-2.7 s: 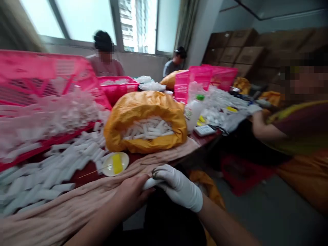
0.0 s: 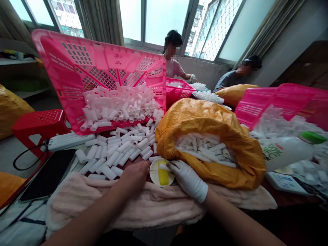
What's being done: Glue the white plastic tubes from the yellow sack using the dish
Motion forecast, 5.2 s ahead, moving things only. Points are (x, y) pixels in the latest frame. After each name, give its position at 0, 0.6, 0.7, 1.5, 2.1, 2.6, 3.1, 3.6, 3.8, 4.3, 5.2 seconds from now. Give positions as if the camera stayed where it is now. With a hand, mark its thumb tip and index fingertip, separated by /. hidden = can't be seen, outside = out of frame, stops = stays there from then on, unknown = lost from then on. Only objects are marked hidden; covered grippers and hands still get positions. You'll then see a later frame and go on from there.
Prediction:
narrow white plastic tube: (169, 168) (164, 176) (164, 181) (171, 187) (201, 233) hidden hidden hidden hidden hidden hidden
white plastic tube sleeve: (147, 162) (145, 169) (145, 170) (163, 188) (186, 233) hidden hidden hidden hidden hidden hidden
narrow white plastic tube: hidden hidden hidden hidden hidden hidden hidden (168, 165) (168, 168) (164, 176) (168, 179)
white plastic tube sleeve: hidden hidden hidden hidden hidden hidden (145, 169) (148, 169) (148, 170) (148, 169) (161, 181)
left hand: (149, 171)/(150, 168) (147, 172)/(147, 169) (147, 172)/(146, 169) (163, 193)/(160, 189) outside/(184, 230) (116, 171)/(122, 170) (142, 171)/(146, 169) (149, 172)/(145, 172) (148, 173)/(145, 173) (149, 172)/(146, 172) (156, 185)/(155, 184)

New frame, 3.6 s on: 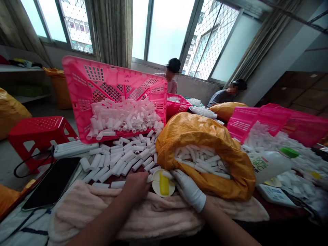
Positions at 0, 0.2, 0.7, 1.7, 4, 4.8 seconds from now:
narrow white plastic tube: (168, 175) (168, 177) (165, 186) (170, 187) hidden hidden
white plastic tube sleeve: (150, 178) (149, 180) (149, 178) (162, 191) hidden hidden
narrow white plastic tube: hidden hidden hidden hidden (166, 178) (162, 193)
left hand: (150, 181)/(147, 182) (150, 182)/(146, 183) (150, 181)/(147, 182) (158, 194)/(156, 193) (149, 179)/(146, 179) (149, 180)/(145, 180)
right hand: (173, 176)/(167, 174) (173, 180)/(167, 176) (173, 189)/(167, 185) (176, 182)/(172, 177) (172, 179)/(165, 175) (169, 202)/(162, 203)

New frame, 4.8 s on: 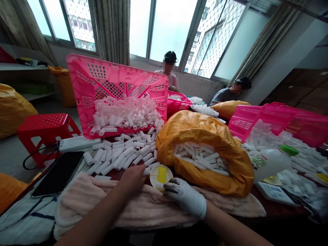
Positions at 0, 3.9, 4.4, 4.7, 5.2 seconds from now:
narrow white plastic tube: hidden hidden (172, 165) (174, 167) (173, 174)
yellow sponge roller on a stick: (162, 176) (162, 176) (162, 176) (162, 176) (165, 170)

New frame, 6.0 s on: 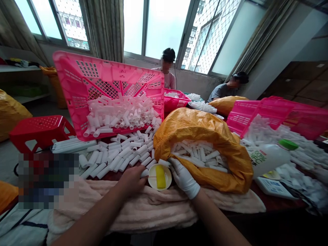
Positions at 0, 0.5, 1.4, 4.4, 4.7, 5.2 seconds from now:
narrow white plastic tube: (165, 163) (160, 168) (161, 170) hidden hidden hidden
right hand: (171, 166)/(166, 159) (167, 170)/(163, 167) (168, 171)/(164, 168) (173, 140)/(174, 146) (173, 167)/(168, 161) (168, 171)/(161, 168)

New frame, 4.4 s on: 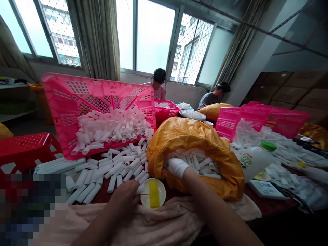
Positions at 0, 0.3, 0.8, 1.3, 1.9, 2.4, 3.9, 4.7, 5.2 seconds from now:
narrow white plastic tube: hidden (159, 181) (155, 185) (155, 189) (153, 198) (159, 190) hidden hidden hidden
white plastic tube sleeve: (140, 189) (139, 192) (140, 191) (140, 192) (141, 191) (147, 193) hidden hidden hidden
narrow white plastic tube: hidden hidden hidden hidden hidden hidden hidden (155, 180) (155, 188)
left hand: (137, 193)/(138, 193) (139, 195)/(137, 196) (137, 196)/(138, 195) (137, 197)/(138, 195) (137, 196)/(139, 195) (145, 197)/(146, 195) (108, 177)/(110, 158) (138, 192)/(138, 192) (140, 192)/(138, 192)
right hand: (165, 151)/(167, 157) (167, 180)/(161, 173) (162, 185)/(155, 182) (163, 189)/(157, 185) (165, 198)/(158, 195) (166, 193)/(163, 185) (201, 185)/(197, 180) (161, 182)/(154, 180) (163, 189)/(156, 186)

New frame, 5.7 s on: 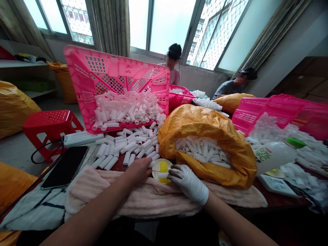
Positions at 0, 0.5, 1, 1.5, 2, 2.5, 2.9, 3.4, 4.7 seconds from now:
narrow white plastic tube: (163, 176) (172, 165) (170, 170) (185, 188) hidden hidden hidden hidden hidden
white plastic tube sleeve: (151, 165) (155, 166) (164, 172) (174, 188) hidden hidden hidden hidden hidden
narrow white plastic tube: hidden hidden hidden hidden hidden (186, 140) (168, 157) (166, 167) (169, 169)
white plastic tube sleeve: hidden hidden hidden hidden hidden (146, 161) (149, 164) (151, 164) (159, 171)
left hand: (150, 168)/(150, 167) (156, 170)/(156, 170) (162, 174)/(158, 174) (167, 189)/(169, 182) (129, 158)/(129, 156) (148, 165)/(149, 163) (151, 167)/(149, 167) (151, 168)/(150, 167) (160, 174)/(160, 171)
right hand: (171, 179)/(165, 178) (178, 167)/(178, 161) (170, 158)/(169, 168) (191, 184)/(188, 185) (235, 199)/(233, 198) (186, 144)/(186, 142) (173, 159)/(169, 155) (174, 169)/(167, 167) (173, 169)/(169, 166)

